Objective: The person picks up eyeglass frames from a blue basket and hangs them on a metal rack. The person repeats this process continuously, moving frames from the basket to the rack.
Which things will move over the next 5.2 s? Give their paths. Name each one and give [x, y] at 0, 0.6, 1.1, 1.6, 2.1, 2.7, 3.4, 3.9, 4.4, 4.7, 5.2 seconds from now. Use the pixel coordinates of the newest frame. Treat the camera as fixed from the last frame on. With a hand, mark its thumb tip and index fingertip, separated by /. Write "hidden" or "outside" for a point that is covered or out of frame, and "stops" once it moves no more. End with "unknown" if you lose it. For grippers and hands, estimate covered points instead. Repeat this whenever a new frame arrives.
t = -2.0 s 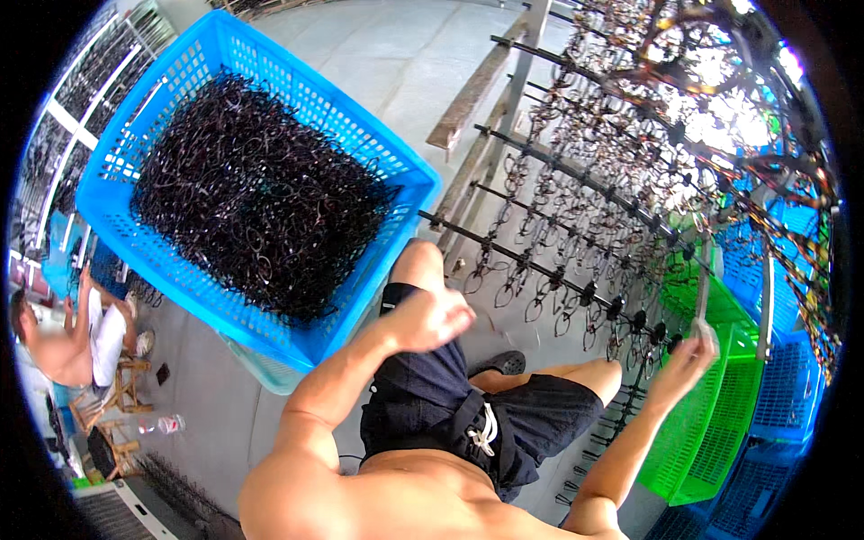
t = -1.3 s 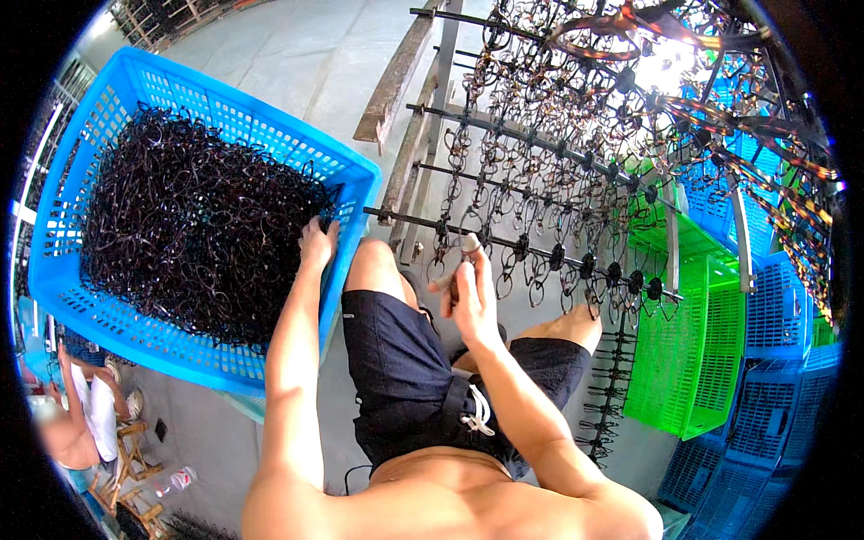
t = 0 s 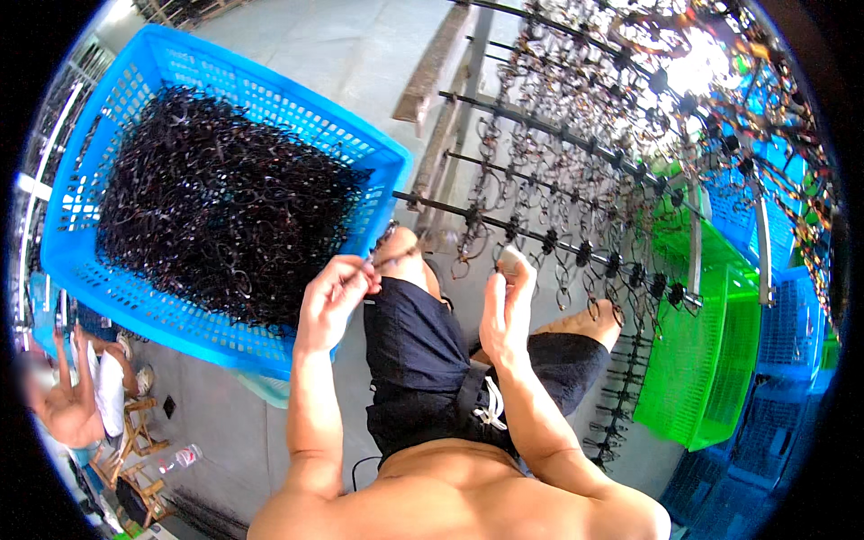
dark eyeglass frame: [470, 246] [505, 258] [506, 250] [502, 255] [511, 248] hidden hidden hidden hidden hidden hidden
dark eyeglass frame: [394, 258] [431, 289] [430, 292] [437, 288] [459, 309] [525, 308] [545, 266] hidden hidden hidden hidden
dark eyeglass frame: hidden hidden hidden hidden hidden hidden [329, 221] [323, 270] [454, 336] [476, 331] [592, 278]
left hand: [361, 282]/[364, 284] [386, 279]/[402, 272] [385, 275]/[402, 270] [382, 267]/[403, 271] [407, 281]/[429, 288] [397, 243]/[394, 245] [299, 230]/[312, 233] [307, 265]/[313, 260] [427, 323]/[425, 327] [438, 312]/[424, 320] [420, 300]/[419, 280]
right hand: [491, 272]/[498, 251] [522, 260]/[515, 248] [521, 244]/[507, 243] [520, 231]/[505, 241] [530, 223]/[510, 232] [534, 303]/[516, 304] [566, 243]/[548, 252] [572, 246]/[568, 242] [461, 325]/[457, 312] [482, 324]/[481, 325] [612, 273]/[605, 273]

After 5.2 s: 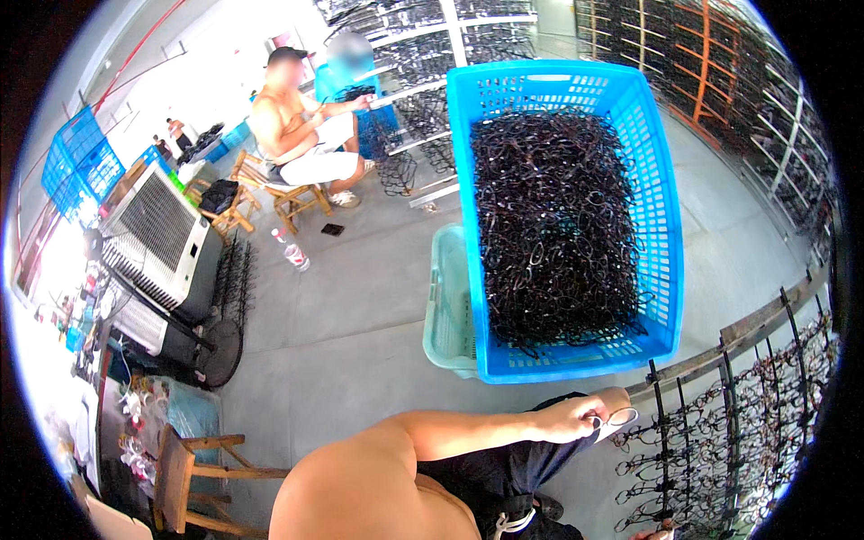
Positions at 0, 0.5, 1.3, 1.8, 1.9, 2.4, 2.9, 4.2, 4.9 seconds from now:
dark eyeglass frame: [657, 529] outside [644, 539] hidden hidden hidden hidden hidden hidden
dark eyeglass frame: [610, 418] [616, 421] [598, 415] [630, 398] [630, 401] [590, 485] [618, 502] outside hidden
dark eyeglass frame: hidden hidden hidden hidden [581, 426] [555, 469] [586, 500] [610, 508] [618, 506]
left hand: [592, 427]/[605, 419] [598, 425]/[603, 416] [573, 424]/[573, 419] [604, 393]/[595, 410] [614, 391]/[609, 410] [577, 468]/[562, 467] [582, 508]/[582, 505] [601, 493]/[598, 495] [604, 493]/[604, 493]
right hand: [669, 538]/[664, 535] [662, 538]/outside [661, 533]/[660, 534] [646, 526]/[657, 534] [617, 493]/[633, 487] [582, 492]/[605, 482] [592, 517]/[620, 517] outside outside

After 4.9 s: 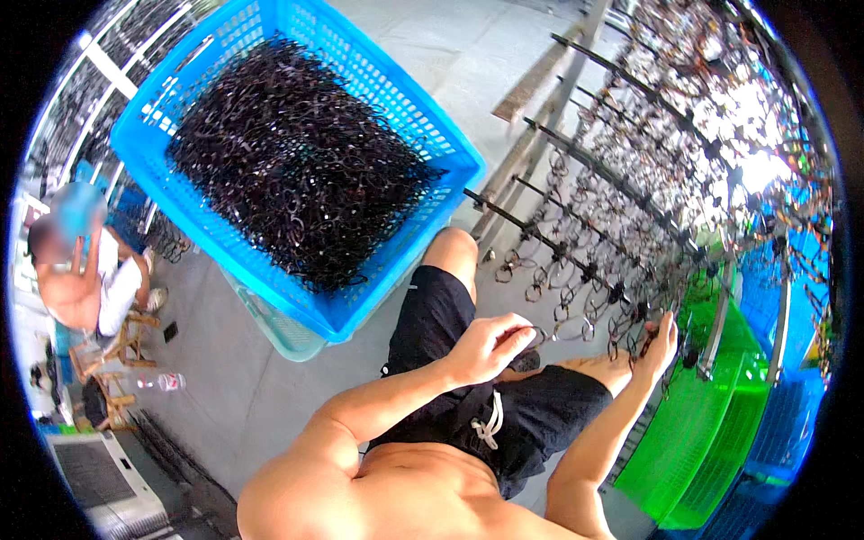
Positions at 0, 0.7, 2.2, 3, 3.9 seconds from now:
dark eyeglass frame: [556, 333] [668, 379] [687, 341] hidden hidden
dark eyeglass frame: hidden hidden [330, 213] [483, 286] [677, 367]
left hand: [530, 336]/[532, 334] [389, 208]/[364, 198] [319, 181]/[324, 177] [441, 283]/[442, 270] [585, 352]/[586, 337]
right hand: [670, 317]/[665, 319] [675, 379]/[676, 374] [678, 342]/[690, 347] [508, 306]/[506, 305] [691, 358]/[689, 361]

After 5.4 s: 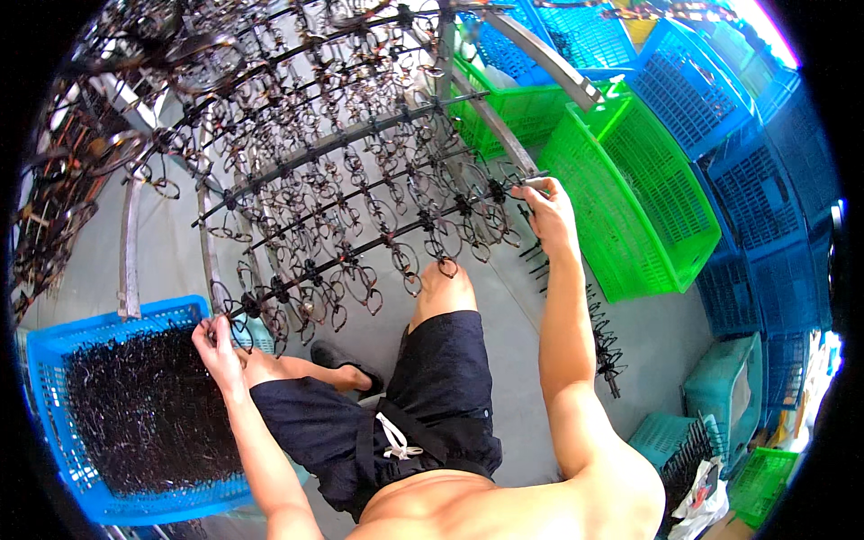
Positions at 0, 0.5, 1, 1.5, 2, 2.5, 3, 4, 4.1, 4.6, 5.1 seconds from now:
black rod with clips: [386, 238] [375, 241] [351, 251] stops
dark eyeglass frame: [225, 321] [223, 306] [222, 379] [222, 386] [271, 397] [315, 403] [299, 311] [264, 340] [264, 342] [263, 333] hidden
dark eyeglass frame: hidden hidden hidden [201, 378] [226, 380] [254, 383] [231, 396] [228, 396] [226, 395] [215, 388] [287, 418]
left hand: [218, 320]/[211, 318] [232, 307]/[228, 303] [204, 367]/[205, 355] [212, 382]/[212, 380] [282, 408]/[280, 390] [262, 386]/[257, 376] [203, 403]/[216, 397] [219, 415]/[210, 402] [218, 414]/[212, 402] [204, 409]/[205, 400] [251, 399]/[257, 391]
right hand: [525, 189]/[529, 188] [528, 177]/[528, 180] [545, 202]/[547, 208] [519, 248]/[530, 241] [266, 398]/[253, 379] [286, 391]/[309, 396] [280, 289]/[287, 271] [253, 320]/[258, 318] [254, 318]/[256, 321] [253, 301]/[257, 314] [292, 405]/[297, 411]

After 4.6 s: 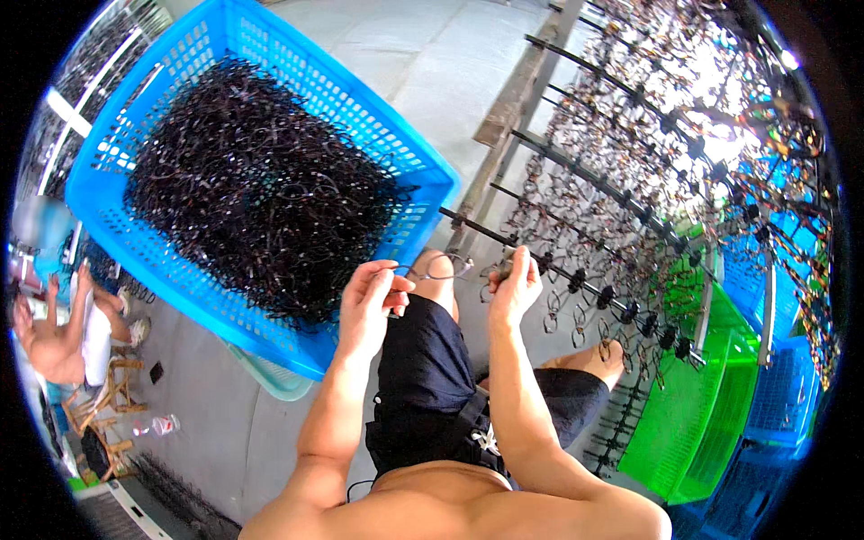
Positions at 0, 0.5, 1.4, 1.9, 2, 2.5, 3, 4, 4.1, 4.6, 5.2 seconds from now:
dark eyeglass frame: [427, 270] [460, 357] [538, 304] [543, 296] [539, 295] hidden hidden hidden hidden hidden hidden
dark eyeglass frame: hidden hidden [280, 238] [339, 231] [348, 234] [464, 375] [589, 320] [572, 307] [567, 306] [567, 306] hidden
dark eyeglass frame: hidden hidden hidden hidden hidden hidden [472, 380] [507, 346] [505, 344] [518, 395] [595, 345]
dark eyeglass frame: hidden hidden hidden hidden hidden hidden [448, 300] [457, 281] [457, 281] [509, 322] [546, 348]
left hand: [387, 271]/[396, 265] [457, 317]/[463, 314] [285, 239]/[282, 227] [329, 239]/[327, 235] [329, 239]/[328, 236] [443, 377]/[456, 369] [449, 287]/[464, 300] [461, 261]/[474, 276] [460, 262]/[473, 276] [522, 319]/[523, 328] [557, 362]/[553, 352]
right hand: [525, 249]/[510, 257] [473, 351]/[460, 355] [553, 284]/[540, 281] [563, 277]/[543, 286] [562, 277]/[541, 279] [496, 350]/[469, 368] [593, 311]/[591, 308] [597, 278]/[590, 280] [593, 287]/[598, 288] [541, 394]/[541, 381] [607, 355]/[598, 343]

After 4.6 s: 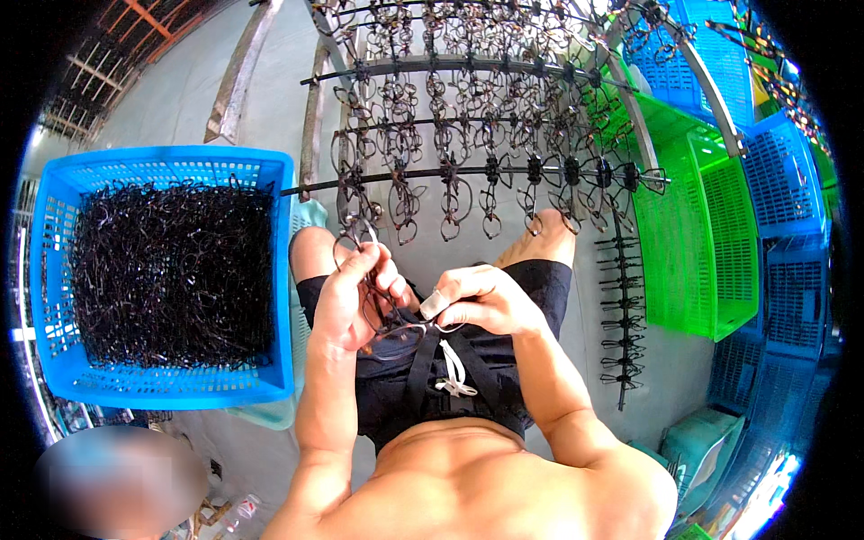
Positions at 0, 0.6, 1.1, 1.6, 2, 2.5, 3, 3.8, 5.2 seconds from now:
dark eyeglass frame: [416, 332] [496, 228] [529, 198] [503, 194] [505, 194] [507, 194] [539, 219] [553, 203] hidden
dark eyeglass frame: [363, 263] [437, 261] [436, 252] [400, 267] [380, 276] [393, 243] [440, 247] [475, 223] [606, 198]
left hand: [375, 253]/[383, 260] [461, 269]/[450, 260] [456, 249]/[451, 252] [412, 279]/[417, 264] [405, 278]/[407, 269] [424, 249]/[422, 241] [470, 239]/[473, 235] [479, 241]/[491, 232] [273, 268]/[267, 274]
right hand: [443, 318]/[435, 304] [516, 232]/[499, 224] [521, 222]/[513, 212] [521, 190]/[520, 190] [514, 179]/[520, 179] [510, 170]/[519, 170] [550, 212]/[555, 200] [558, 187]/[558, 185] [615, 187]/[614, 186]

